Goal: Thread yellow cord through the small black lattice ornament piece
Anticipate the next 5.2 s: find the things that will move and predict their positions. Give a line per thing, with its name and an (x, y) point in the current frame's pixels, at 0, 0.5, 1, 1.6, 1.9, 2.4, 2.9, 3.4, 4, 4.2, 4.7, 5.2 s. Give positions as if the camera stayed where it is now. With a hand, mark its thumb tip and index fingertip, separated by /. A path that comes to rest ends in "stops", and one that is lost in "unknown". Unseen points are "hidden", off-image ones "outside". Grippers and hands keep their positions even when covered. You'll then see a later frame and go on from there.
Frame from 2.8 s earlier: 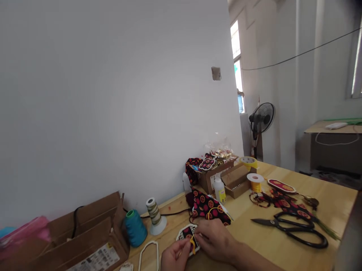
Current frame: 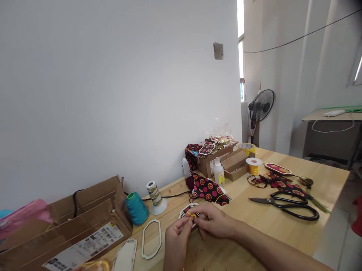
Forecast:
yellow cord: (192, 216) (194, 221) (189, 219) (193, 219) (190, 221) (195, 218) (194, 227) (192, 219) (193, 219) (194, 220) (196, 218) (194, 223)
left hand: (195, 218)/(194, 217) (195, 219)/(196, 218) (195, 217)/(197, 218) (194, 219)/(193, 217) (194, 218)/(189, 211) (197, 219)/(192, 210) (194, 219)/(191, 212) (193, 219)/(193, 214) (199, 222)/(198, 220) (198, 222)/(199, 221) (200, 221)/(199, 221) (199, 222)/(199, 224)
right hand: (194, 221)/(186, 222) (200, 219)/(189, 228) (197, 222)/(193, 225) (197, 222)/(194, 224) (194, 221)/(197, 228) (198, 209)/(200, 213) (205, 195)/(205, 203) (198, 220)/(194, 222) (193, 219)/(192, 221) (193, 220)/(191, 220) (201, 196)/(200, 200) (205, 216)/(190, 208)

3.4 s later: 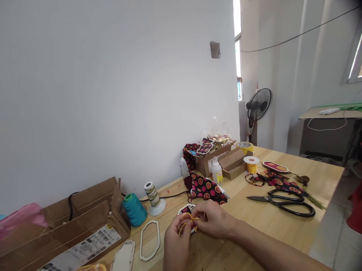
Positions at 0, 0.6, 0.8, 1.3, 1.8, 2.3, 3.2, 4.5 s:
left hand: (191, 219)/(192, 214) (197, 221)/(197, 220) (196, 222)/(197, 221) (198, 221)/(197, 221) (197, 222)/(197, 224) (198, 221)/(199, 222) (193, 220)/(196, 218) (195, 219)/(196, 218)
right hand: (196, 220)/(192, 222) (191, 219)/(190, 221) (191, 220)/(190, 220) (199, 196)/(198, 199) (203, 216)/(188, 208) (195, 217)/(191, 221) (195, 214)/(194, 220) (195, 213)/(195, 220)

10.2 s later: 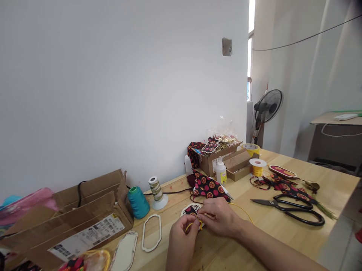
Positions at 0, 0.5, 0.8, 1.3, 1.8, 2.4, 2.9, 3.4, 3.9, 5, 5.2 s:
yellow cord: (200, 223) (200, 225) (199, 225) (197, 221) (199, 224) (199, 225) (199, 225) (198, 220) (199, 223) (198, 220) (195, 217)
right hand: (199, 214)/(199, 219) (200, 215)/(200, 222) (199, 216)/(200, 221) (199, 214)/(198, 219) (199, 215)/(202, 222) (199, 214)/(200, 221) (200, 215)/(204, 223) (200, 210)/(200, 217) (199, 214)/(201, 220) (203, 215)/(191, 219) (200, 224)/(187, 229)

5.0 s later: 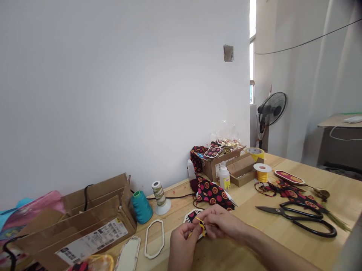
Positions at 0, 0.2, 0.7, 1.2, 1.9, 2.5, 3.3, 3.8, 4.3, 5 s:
yellow cord: (202, 227) (198, 223) (198, 225) (198, 223) stops
left hand: (202, 224)/(204, 229) (202, 225)/(204, 227) (205, 226)/(206, 228) (202, 224)/(202, 228) (200, 223)/(199, 224) (199, 225)/(199, 224) (200, 226)/(198, 223) (200, 226)/(198, 223) (201, 226)/(200, 225) (202, 225)/(201, 226)
right hand: (207, 222)/(195, 225) (203, 231)/(190, 235) (205, 230)/(206, 237) (202, 228)/(206, 236) (201, 228)/(203, 233) (200, 224)/(201, 232) (200, 227)/(198, 230) (200, 226)/(196, 228) stops

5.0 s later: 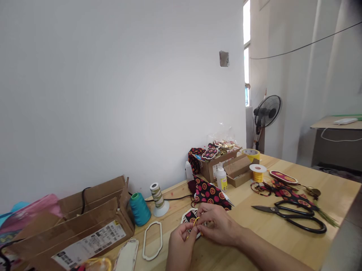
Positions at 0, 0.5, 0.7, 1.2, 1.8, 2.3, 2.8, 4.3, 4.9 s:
yellow cord: (196, 221) (196, 221) (196, 222) (196, 222) (196, 222) (197, 222) (202, 231) (198, 226) (196, 229)
right hand: (200, 226)/(195, 229) (200, 225)/(196, 228) (200, 224)/(198, 228) (201, 225)/(199, 230) (201, 226)/(199, 229) (202, 225)/(200, 230) (198, 220)/(208, 227) (196, 219)/(195, 219) (197, 216)/(195, 217)

